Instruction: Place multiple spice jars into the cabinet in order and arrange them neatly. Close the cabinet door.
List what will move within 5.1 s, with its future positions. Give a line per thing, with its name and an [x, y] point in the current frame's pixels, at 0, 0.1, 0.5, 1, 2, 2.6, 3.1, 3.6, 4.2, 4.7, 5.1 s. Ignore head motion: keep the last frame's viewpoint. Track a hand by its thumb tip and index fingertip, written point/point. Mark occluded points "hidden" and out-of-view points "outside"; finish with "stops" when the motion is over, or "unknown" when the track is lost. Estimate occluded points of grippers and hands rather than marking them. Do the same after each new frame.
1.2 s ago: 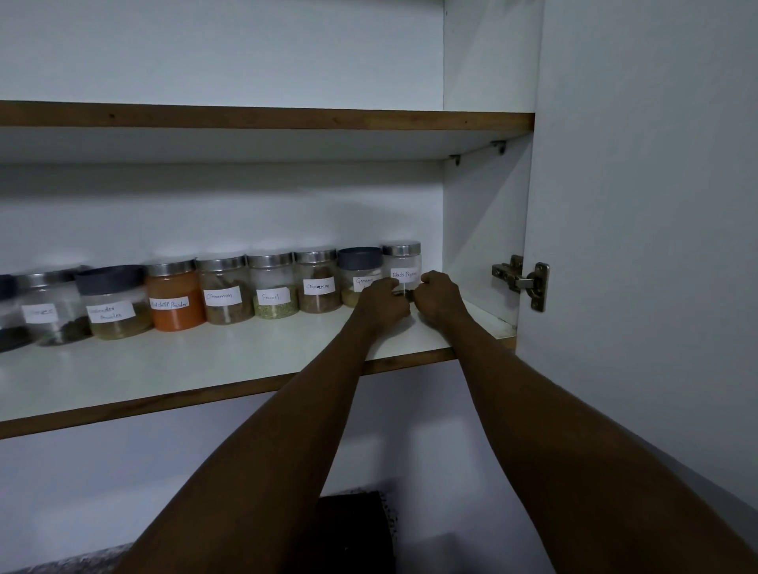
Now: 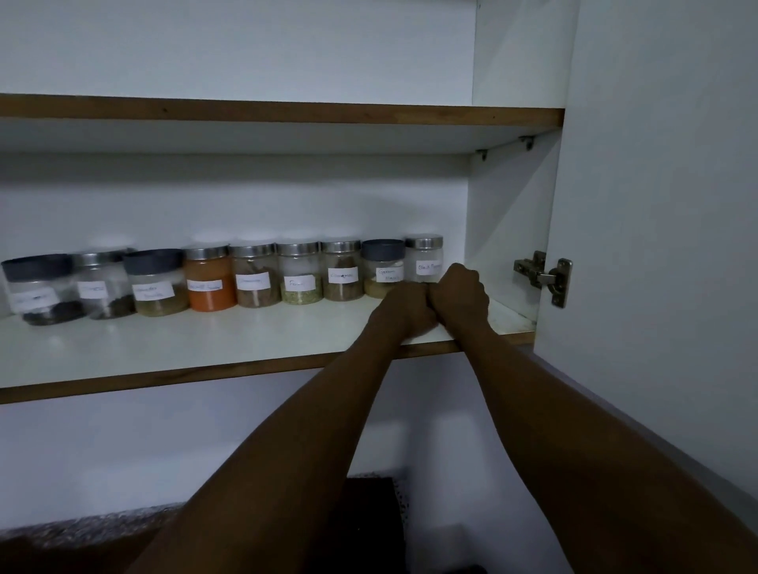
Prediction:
wooden cabinet door: [673, 201] [673, 201] [673, 201] [673, 201] [673, 201] [673, 201] [673, 201] [673, 201] outside hidden [361, 34]
left hand: [430, 313]/[428, 317] [428, 319]/[424, 321] [318, 356]/[329, 337] unknown
right hand: [435, 290]/[447, 287] [432, 295]/[440, 297] [333, 329]/[329, 334] unknown

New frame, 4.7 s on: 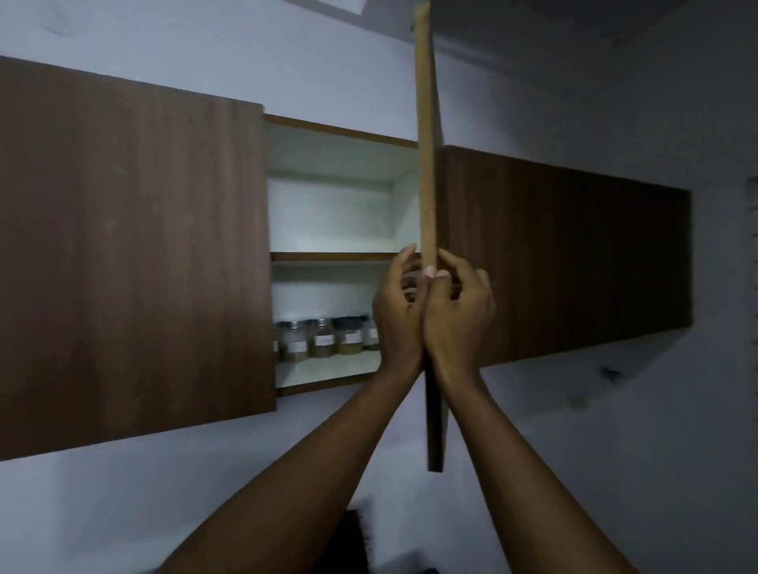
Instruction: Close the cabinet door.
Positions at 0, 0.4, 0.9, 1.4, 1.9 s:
wooden cabinet door: [432, 243] [379, 255] [375, 258] stops
left hand: [430, 269]/[418, 247] [292, 296]/[306, 273] [299, 316]/[280, 290] [282, 301]/[266, 268] [268, 286]/[254, 250]
right hand: [445, 269]/[440, 251] [315, 298]/[305, 288] [296, 310]/[290, 290] [289, 288]/[297, 260] [279, 279]/[299, 246]

